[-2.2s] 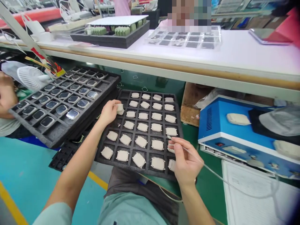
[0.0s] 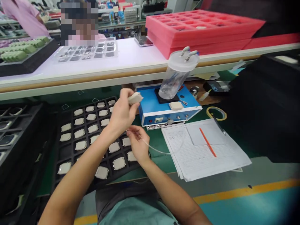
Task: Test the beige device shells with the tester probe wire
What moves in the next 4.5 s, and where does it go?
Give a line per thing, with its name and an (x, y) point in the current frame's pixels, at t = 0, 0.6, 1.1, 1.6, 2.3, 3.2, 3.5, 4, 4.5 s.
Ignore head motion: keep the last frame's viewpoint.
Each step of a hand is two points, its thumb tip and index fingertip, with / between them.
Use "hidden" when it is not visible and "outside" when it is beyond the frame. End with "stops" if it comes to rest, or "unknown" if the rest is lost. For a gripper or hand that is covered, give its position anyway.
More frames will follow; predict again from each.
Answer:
tester probe wire: (162, 152) (155, 156) (152, 153) (149, 151) (147, 146) (146, 147) (146, 146) (150, 144) (150, 145)
beige device shell: (135, 98) (112, 143) (111, 145) (111, 145) (112, 142) (112, 142) (112, 141) stops
left hand: (136, 108)/(133, 100) (116, 145)/(114, 142) (111, 143)/(113, 138) (112, 144)/(115, 140) (114, 145)/(113, 138) (116, 146)/(114, 138) (115, 146)/(113, 138) stops
right hand: (128, 131)/(129, 129) (121, 139)/(123, 138) (115, 144)/(118, 142) (114, 147)/(119, 140) (122, 141)/(118, 138) (122, 142)/(118, 141) (120, 141)/(116, 141) stops

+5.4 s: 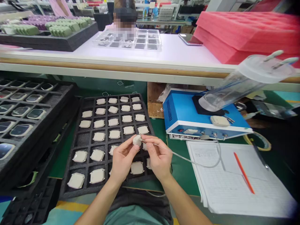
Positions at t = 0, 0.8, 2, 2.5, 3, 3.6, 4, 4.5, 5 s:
tester probe wire: (190, 161) (193, 158) (192, 173) (192, 170) (193, 177) (195, 188) (197, 198) (187, 176) (182, 163)
black foam tray of beige shells: (112, 137) (112, 137) (112, 137) (115, 143) (111, 145) (113, 156) (113, 146) stops
beige device shell: (137, 140) (137, 137) (108, 139) (81, 150) stops
beige device shell: (20, 129) (20, 129) (20, 129) (20, 129) (20, 129) (20, 129) outside (112, 152) (131, 144)
left hand: (140, 145)/(138, 135) (140, 142)/(136, 132) (105, 141)/(104, 132) (71, 149)/(72, 143) (72, 148)/(75, 146) (70, 169)/(69, 173) outside/(8, 154) (117, 151)/(116, 140) (135, 150)/(133, 142)
right hand: (148, 142)/(144, 142) (149, 140)/(145, 138) (157, 145)/(159, 137) (160, 151)/(165, 143) (146, 134)/(145, 138) (146, 152)/(149, 150) (168, 179)/(168, 156) (145, 156)/(144, 154) (147, 149)/(145, 147)

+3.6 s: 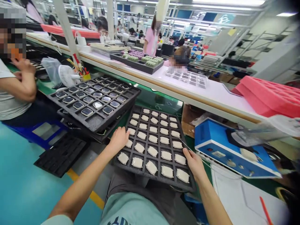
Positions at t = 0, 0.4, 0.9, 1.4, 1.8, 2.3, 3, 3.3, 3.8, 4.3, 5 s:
tester probe wire: (222, 181) (225, 182) (222, 163) (219, 157) (216, 154) (215, 154) (218, 155) (221, 157) stops
black foam tray of beige shells: (153, 141) (155, 134) stops
beige device shell: (108, 110) (107, 110) (166, 132) (174, 138) (175, 139) (175, 138) (175, 137) (176, 136) stops
left hand: (130, 133)/(129, 135) (105, 112)/(110, 108) (171, 132)/(165, 129) (177, 140)/(174, 136) (177, 141)/(174, 137) (176, 141)/(174, 136) (175, 140)/(171, 135) stops
right hand: (182, 148)/(179, 151) (204, 163)/(204, 153) (189, 144)/(188, 143) (188, 142)/(188, 140) (187, 142)/(185, 139) (186, 142)/(184, 139) (187, 139)/(184, 137) stops

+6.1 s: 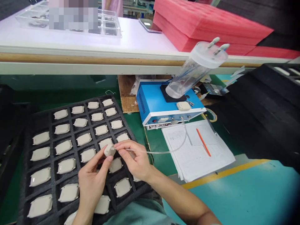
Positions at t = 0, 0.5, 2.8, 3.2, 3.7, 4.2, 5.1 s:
tester probe wire: (160, 153) (169, 163) hidden hidden hidden hidden hidden
black foam tray of beige shells: (85, 157) (85, 157) hidden hidden outside outside hidden
beige device shell: (110, 150) (86, 142) outside stops
left hand: (111, 155)/(106, 147) (63, 155)/(69, 145) unknown
right hand: (120, 150)/(115, 151) (137, 148)/(140, 138) unknown

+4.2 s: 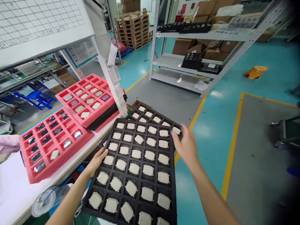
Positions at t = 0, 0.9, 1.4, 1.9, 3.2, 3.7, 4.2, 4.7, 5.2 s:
black foam tray of beige shells: (135, 162) (147, 141) (145, 142) (147, 146) (127, 152) stops
left hand: (110, 149)/(111, 146) (132, 116)/(131, 113) (107, 204)/(106, 201) (79, 202)/(70, 206) (85, 200)/(86, 188) unknown
right hand: (165, 132)/(171, 126) (163, 164)/(167, 155) (169, 172)/(171, 164) (164, 171)/(173, 171) unknown

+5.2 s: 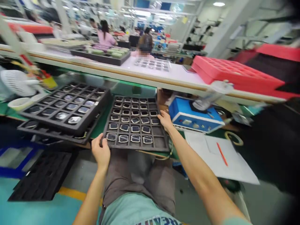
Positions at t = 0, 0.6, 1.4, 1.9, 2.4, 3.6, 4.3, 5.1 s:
tester probe wire: hidden (197, 133) (203, 156) (190, 129) (190, 138) (191, 136) (190, 136) (185, 136)
beige device shell: (146, 129) (146, 129) (151, 122) (155, 118) stops
left hand: (104, 140)/(104, 136) (161, 150)/(161, 146) (164, 134)/(160, 134) (157, 118)/(157, 117) (159, 121)/(155, 119) (159, 123)/(158, 119) (158, 123)/(157, 119) (159, 121)/(155, 118)

